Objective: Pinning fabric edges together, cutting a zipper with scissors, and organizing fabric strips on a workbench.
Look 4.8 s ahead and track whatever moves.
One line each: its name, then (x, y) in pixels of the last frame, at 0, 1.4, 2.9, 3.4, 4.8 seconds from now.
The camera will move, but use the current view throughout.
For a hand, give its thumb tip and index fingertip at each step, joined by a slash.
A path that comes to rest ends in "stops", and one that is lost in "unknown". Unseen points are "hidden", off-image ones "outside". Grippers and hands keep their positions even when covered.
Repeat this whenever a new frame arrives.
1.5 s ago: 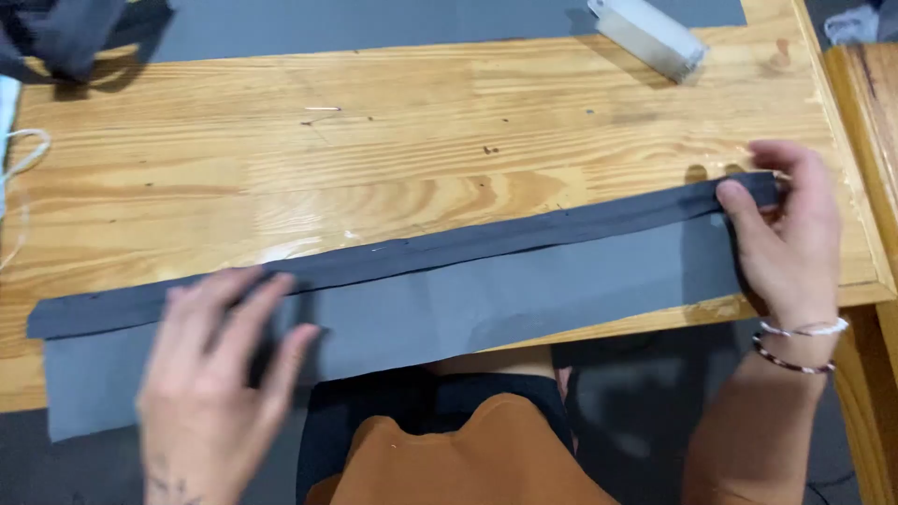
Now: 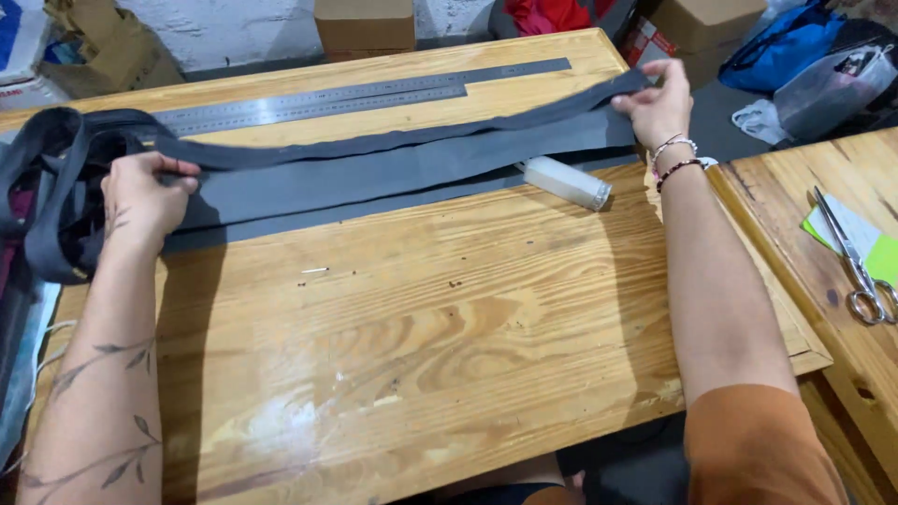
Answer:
gray fabric strip with pinned zipper: (400, 157) (446, 144) (405, 113) (399, 122) (321, 156)
second gray fabric strip with zipper: (400, 201) (400, 201) (389, 154) (381, 161) hidden
left hand: (186, 180)/(195, 173) (220, 192)/(152, 193) (183, 145)/(183, 155) (152, 141)/(170, 151) (239, 236)/(208, 228)
right hand: (612, 103)/(640, 74) (634, 86)/(664, 74) (627, 81)/(635, 64) (613, 81)/(624, 77) unknown

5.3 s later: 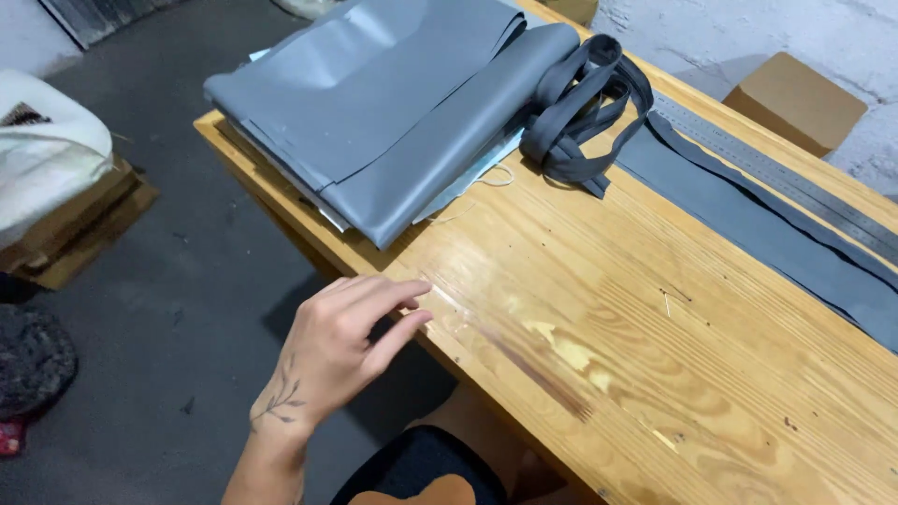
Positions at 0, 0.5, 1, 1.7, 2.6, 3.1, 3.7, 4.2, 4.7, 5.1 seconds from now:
large folded gray vinyl sheet: (386, 105) (386, 105) (386, 105) (386, 105) (385, 79) (378, 80) (384, 82) (390, 82) stops
left hand: (431, 318)/(434, 290) (388, 335)/(389, 318) (371, 312)/(375, 303) (362, 241)/(363, 165) (337, 175)/(325, 207) (338, 179)/(322, 220) (339, 181)/(332, 190) (341, 179)/(330, 161) stops
right hand: (782, 480)/(795, 483) (743, 500)/(744, 502) (591, 468)/(602, 498) (499, 377)/(501, 396) (453, 355)/(462, 369) (444, 355)/(451, 321) (442, 357)/(448, 312) stops

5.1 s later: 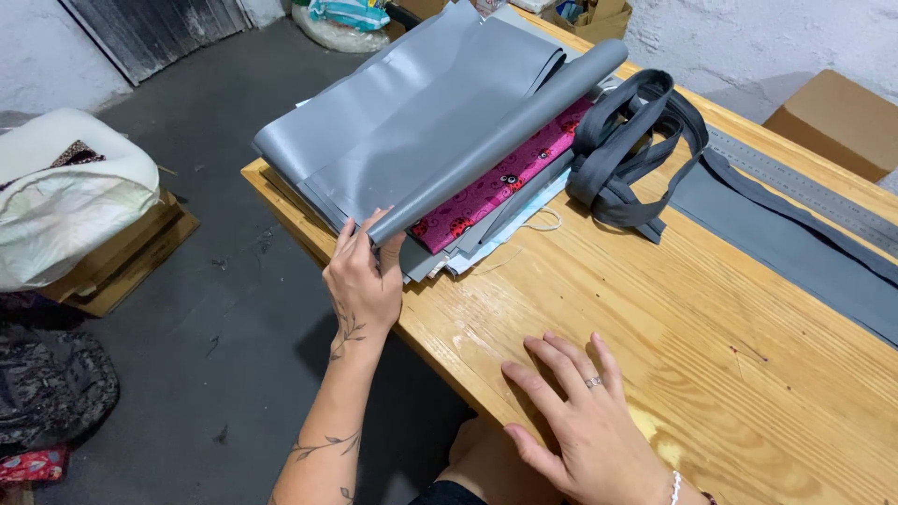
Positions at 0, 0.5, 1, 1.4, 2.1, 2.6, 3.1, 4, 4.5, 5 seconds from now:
large folded gray vinyl sheet: (435, 119) (425, 114) (420, 115) (423, 106) (438, 100) (443, 114) (456, 97) (425, 76) (350, 90) (336, 66)
pink ladybug print fabric: (501, 177) (501, 177) (507, 161) (528, 139) (503, 131) (514, 148) (553, 121) (492, 100) (440, 54) (396, 32)
bunch of light gray fabric sheets: (463, 244) (463, 244) (463, 244) (463, 244) (463, 244) (435, 228) (448, 201) (449, 157) (436, 123) (419, 107)
left hand: (399, 233)/(389, 212) (377, 203)/(366, 263) (376, 207)/(370, 242) (374, 187)/(365, 240) (404, 180)/(377, 193) (413, 201)/(399, 194) (444, 281)/(393, 147) (369, 164)/(367, 190) (345, 143)/(352, 153) (318, 141)/(330, 155)
right hand: (509, 428)/(505, 370) (516, 375)/(521, 358) (439, 249)/(439, 219) (423, 189)/(432, 190) (485, 236)/(478, 201) (471, 226)/(460, 216) (464, 183)/(463, 185) (518, 207)/(497, 187) (529, 202)/(497, 183) (492, 116)/(518, 127)

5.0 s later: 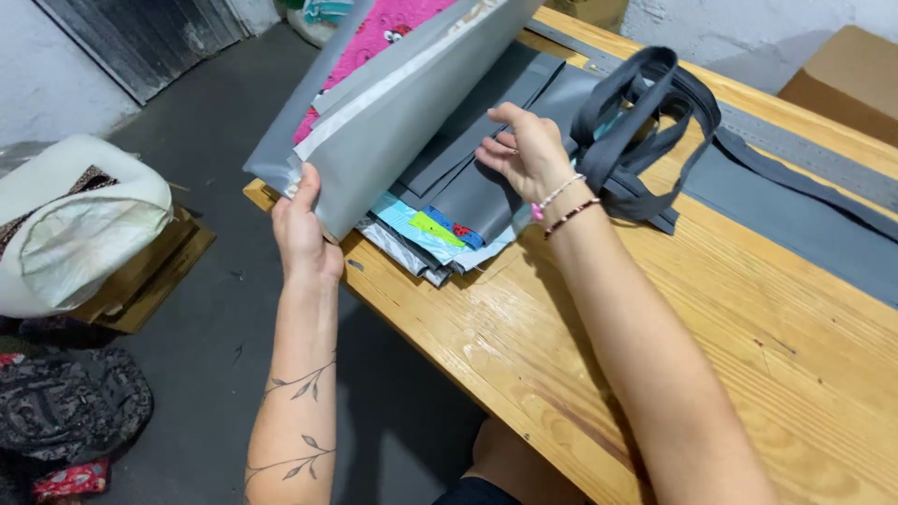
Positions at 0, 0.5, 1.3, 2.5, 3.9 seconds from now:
large folded gray vinyl sheet: (316, 84) (295, 92) (337, 99) (699, 335) (699, 335)
pink ladybug print fabric: (376, 39) (372, 42) (432, 68) (558, 169) (558, 169)
bunch of light gray fabric sheets: (407, 115) (397, 115) (403, 158) (538, 257) hidden
bundle of folded gray fabric strips: (477, 126) (474, 122) (558, 168) (611, 390) (589, 316)
long gray fabric strip: hidden hidden hidden (648, 403) (711, 455)
left hand: (307, 161)/(321, 173) (303, 163)/(320, 173) (331, 173)/(345, 167) (563, 406)/(562, 391) (545, 410)/(553, 404)
right hand: (485, 115)/(515, 122) (463, 123)/(474, 124) (589, 155)/(592, 72) outside/(674, 474) (596, 491)/(600, 428)

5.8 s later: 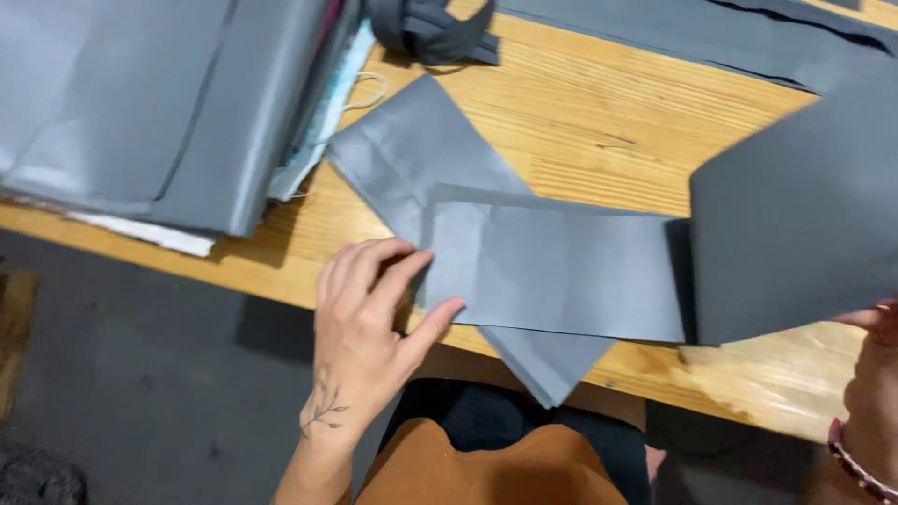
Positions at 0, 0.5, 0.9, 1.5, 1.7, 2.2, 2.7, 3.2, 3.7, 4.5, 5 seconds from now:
bundle of folded gray fabric strips: (435, 189) (435, 189) (435, 189) (435, 189) (435, 189) (435, 189) (435, 189) (435, 189) (435, 189) (435, 189) (538, 271)
long gray fabric strip: (716, 267) (737, 284) (788, 290) (730, 282) (733, 275) (738, 275) (773, 260) (821, 270) stops
long gray fabric strip: (561, 267) (563, 269) (632, 262) (750, 282) (697, 269) (736, 277) (740, 281) (749, 290) (646, 279) (478, 250) (522, 285)
left hand: (460, 297)/(428, 258) (457, 289)/(421, 232) (512, 280)/(496, 267) (660, 440)/(671, 362) (562, 341)/(559, 275) (493, 246)/(452, 192) unknown
right hand: (890, 315)/(866, 302) outside (718, 390)/(808, 297) outside outside outside outside outside (763, 309)/(824, 253) (758, 322)/(803, 262) (478, 193)/(475, 135)

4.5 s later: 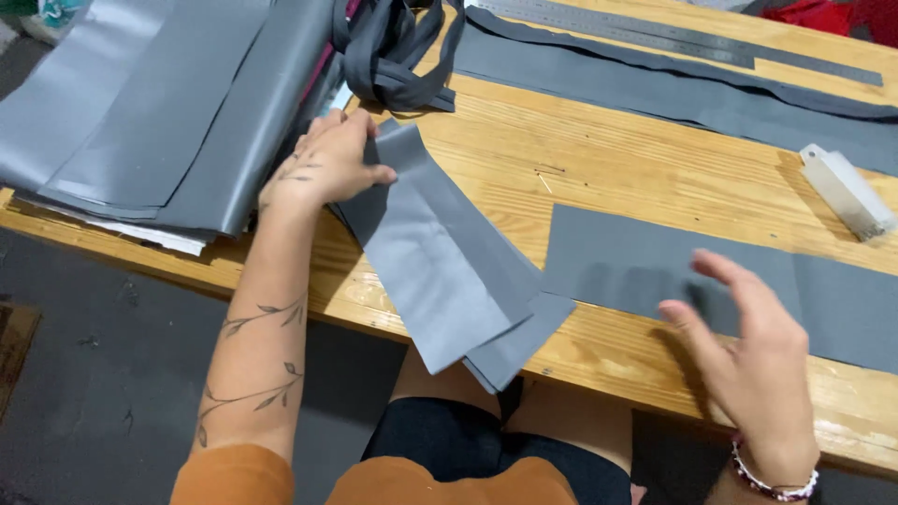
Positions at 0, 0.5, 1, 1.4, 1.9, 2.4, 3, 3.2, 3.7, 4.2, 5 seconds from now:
large folded gray vinyl sheet: (161, 105) (161, 105) (170, 66) (167, 66) (179, 66) (181, 72) (177, 64) (187, 76) (178, 65) (191, 81) (17, 153)
pink ladybug print fabric: (317, 67) (317, 67) (317, 67) (317, 67) (271, 68) (288, 74) (284, 59) (293, 75) (294, 62) (297, 76) outside
bunch of light gray fabric sheets: hidden hidden (235, 188) (235, 188) (235, 188) (250, 133) (232, 134) (241, 136) (232, 127) (243, 135) (159, 65)
bundle of folded gray fabric strips: (498, 316) (487, 279) (450, 241) (449, 242) (449, 249) (450, 252) (451, 251) (452, 252) (450, 252) (453, 255) (339, 177)
long gray fabric strip: (442, 260) (472, 281) (438, 237) (437, 240) (439, 245) (440, 247) (441, 246) (441, 246) (440, 246) (443, 247) (335, 169)
left hand: (396, 178)/(372, 136) (403, 209)/(388, 157) (113, 120)/(78, 67) (119, 131)/(124, 114) (144, 113)/(127, 107) (276, 173)/(227, 148) (154, 128)/(211, 117) (247, 177)/(238, 153) (192, 143)/(204, 172) (213, 182)/(214, 197) (66, 78)/(81, 78)
right hand: (665, 309)/(697, 259) (436, 206)/(435, 162) (417, 170)/(412, 160) (418, 175)/(413, 162) (421, 178)/(415, 165) (420, 179)/(413, 167) (421, 180)/(415, 168) (422, 179)/(417, 168) (423, 178)/(416, 164) (425, 178)/(420, 166) (315, 86)/(323, 59)

